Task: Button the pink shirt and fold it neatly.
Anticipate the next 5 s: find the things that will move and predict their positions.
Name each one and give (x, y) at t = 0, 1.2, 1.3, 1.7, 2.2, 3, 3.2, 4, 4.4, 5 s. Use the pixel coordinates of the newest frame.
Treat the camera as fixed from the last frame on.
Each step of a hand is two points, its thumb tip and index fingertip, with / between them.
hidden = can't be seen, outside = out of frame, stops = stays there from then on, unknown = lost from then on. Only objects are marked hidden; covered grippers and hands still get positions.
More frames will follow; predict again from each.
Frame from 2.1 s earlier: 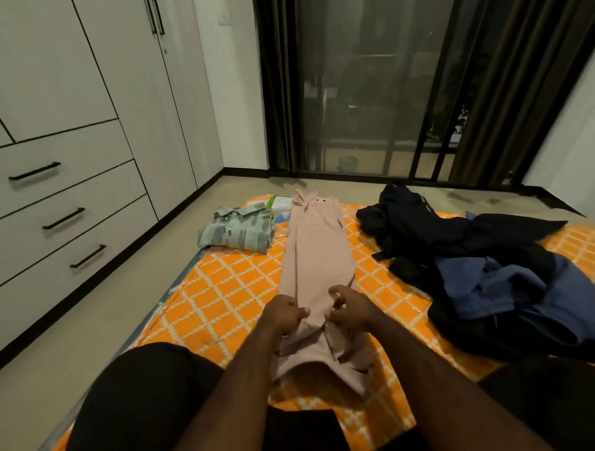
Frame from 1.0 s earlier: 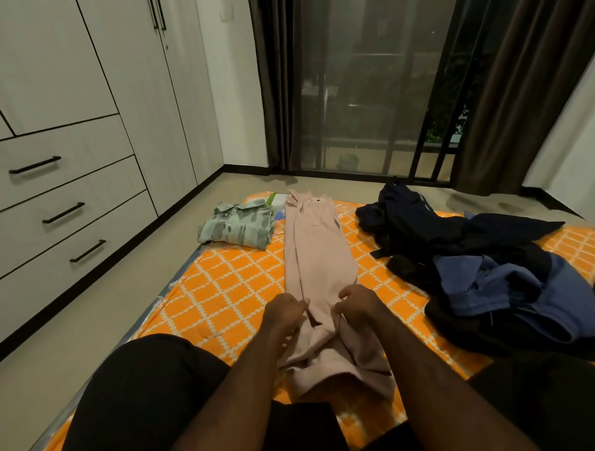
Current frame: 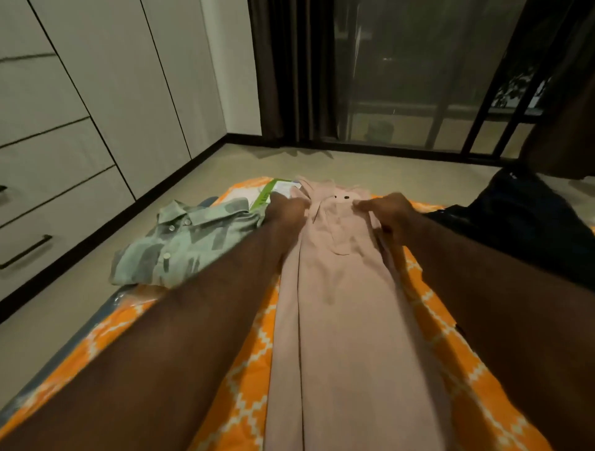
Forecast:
pink button-up shirt: (349, 321) (354, 376) (356, 383) (360, 375) (355, 384) outside outside outside outside outside
left hand: (312, 201)/(290, 200) (328, 249)/(316, 213) (343, 293)/(328, 257) (312, 287)/(276, 268) (303, 328)/(299, 319) (280, 342)/(297, 351) (261, 384)/(293, 382) (309, 445)/(306, 384) outside/(322, 412) outside
right hand: (348, 204)/(368, 212) (356, 245)/(356, 215) (349, 289)/(343, 255) (392, 276)/(414, 249) (381, 313)/(379, 308) (421, 390)/(411, 328) (475, 402)/(427, 405) (431, 450)/(415, 374) outside/(471, 387) outside

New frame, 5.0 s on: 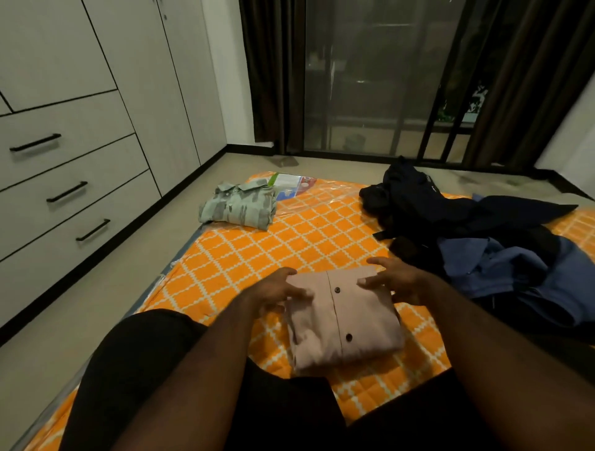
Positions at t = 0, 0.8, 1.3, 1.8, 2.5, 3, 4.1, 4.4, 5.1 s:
pink button-up shirt: (343, 316) (310, 237) (311, 265) (312, 242) (310, 258) (312, 258) (258, 192) (235, 181) (244, 183)
left hand: (312, 296)/(301, 276) (282, 250)/(288, 249) (276, 233)/(271, 257) (285, 219)/(285, 217) (280, 228)/(268, 253) (291, 236)/(293, 246) (240, 176)/(233, 173) (220, 166)/(209, 169) (245, 175)/(230, 173)
right hand: (358, 285)/(364, 263) (328, 250)/(321, 240) (349, 236)/(348, 252) (331, 214)/(333, 212) (325, 224)/(344, 242) (326, 246)/(322, 251) (275, 188)/(282, 180) (249, 174)/(259, 173) (288, 203)/(296, 204)

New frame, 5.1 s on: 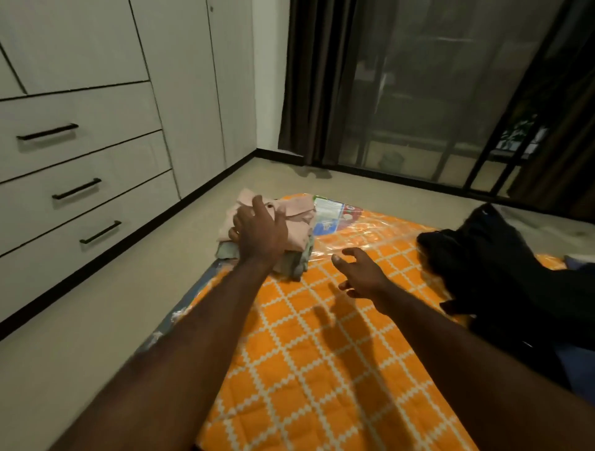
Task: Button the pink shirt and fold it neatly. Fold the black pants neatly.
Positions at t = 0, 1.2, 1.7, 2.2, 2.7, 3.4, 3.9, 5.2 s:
black pants: (497, 265) (481, 264) (478, 260) (372, 267) (386, 253) (354, 306) (356, 307) (361, 318)
left hand: (280, 209)/(261, 203) (443, 344)/(420, 311) (439, 329)/(418, 306) (348, 284)/(365, 283) (399, 208)/(346, 175) (358, 330)/(357, 313) (367, 311)/(365, 299) (393, 305)/(381, 298)
right hand: (334, 253)/(341, 251) (520, 309)/(559, 292) (539, 300)/(532, 283) (480, 285)/(492, 272) outside (399, 342)/(403, 322) (399, 317)/(412, 288) (404, 322)/(401, 297)

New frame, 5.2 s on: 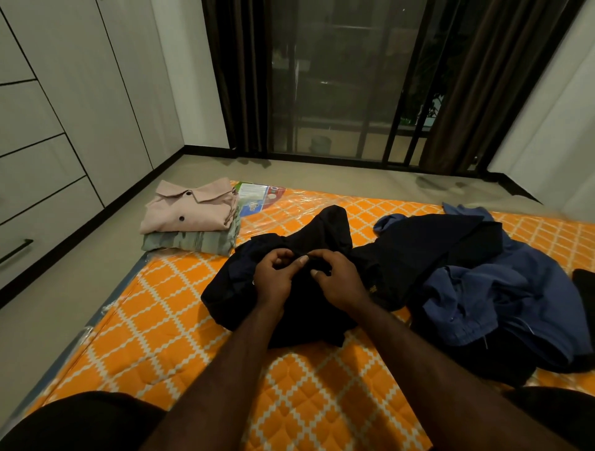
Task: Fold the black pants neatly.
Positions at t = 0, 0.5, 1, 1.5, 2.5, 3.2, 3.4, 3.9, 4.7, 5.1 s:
black pants: (302, 286) (303, 288) (303, 288) (304, 290) (302, 286) (296, 287) (292, 294) (294, 296) (291, 326) (290, 329)
left hand: (303, 258)/(294, 255) (304, 264)/(300, 259) (298, 264)/(299, 259) (302, 267)/(299, 268) (291, 270)/(294, 269) (232, 257)/(232, 265) (236, 267)/(236, 275) (249, 279)/(254, 277) (268, 278)/(279, 278) (275, 298)/(278, 300)
right hand: (314, 270)/(311, 251) (315, 268)/(312, 252) (311, 270)/(309, 254) (311, 274)/(307, 258) (311, 269)/(302, 251) (325, 262)/(308, 250) (329, 268)/(313, 256) (341, 273)/(323, 260) (284, 260)/(298, 278) (295, 296)/(294, 298)

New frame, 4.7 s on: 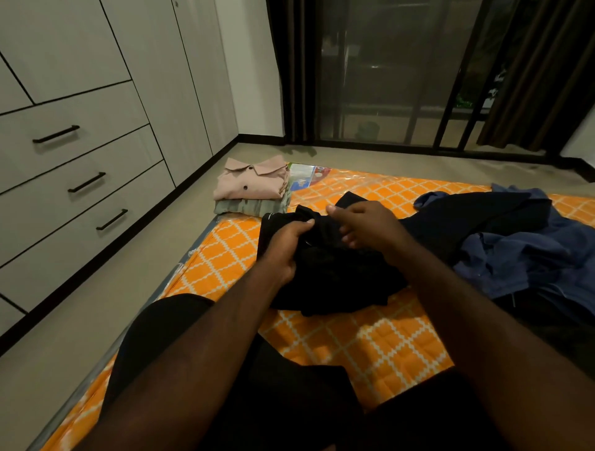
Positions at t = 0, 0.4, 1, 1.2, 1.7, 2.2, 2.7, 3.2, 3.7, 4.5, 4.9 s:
black pants: (333, 262) (332, 269) (331, 273) (328, 272) (327, 274) (326, 272) (327, 272) stops
left hand: (316, 226)/(325, 228) (320, 244)/(323, 246) (317, 248)/(314, 244) (319, 245)/(314, 240) (316, 244)/(308, 240) (316, 240)/(318, 238) (320, 246)/(317, 240) (323, 240)/(321, 240) (323, 243)/(323, 241) (326, 245)/(321, 240) (326, 241)/(319, 236)
right hand: (330, 207)/(340, 225) (337, 243)/(336, 245) (329, 249)/(334, 249) (326, 246)/(327, 246) (319, 249)/(322, 245) (318, 248)/(325, 246) (316, 250)/(323, 243) (322, 243)/(330, 246) (325, 243)/(326, 241) (328, 248)/(331, 245) (328, 240)/(337, 245)

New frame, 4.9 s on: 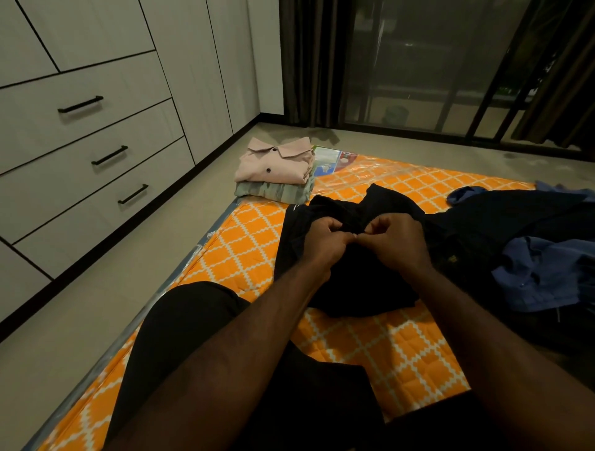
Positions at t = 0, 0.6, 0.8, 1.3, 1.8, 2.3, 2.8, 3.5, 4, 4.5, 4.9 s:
black pants: (357, 266) (348, 270) (347, 270) (346, 269) (346, 269) (364, 246) (367, 248) (373, 252) (378, 251) (383, 238) (365, 260)
left hand: (353, 235)/(347, 229) (339, 242)/(341, 239) (345, 232)/(349, 235) (342, 242)/(324, 229) (344, 237)/(347, 244) (330, 219)/(339, 224) (332, 220)/(315, 239) (302, 228)/(304, 234) (331, 244)/(325, 246) (317, 247)/(310, 248) (299, 242)/(300, 238)
right hand: (357, 235)/(367, 240) (346, 248)/(349, 228) (355, 249)/(347, 230) (354, 253)/(345, 239) (349, 241)/(349, 226) (307, 290)/(311, 260) (311, 304)/(315, 299) (318, 327)/(317, 321) (357, 330)/(353, 316) (388, 296)/(354, 269) (394, 249)/(373, 239)

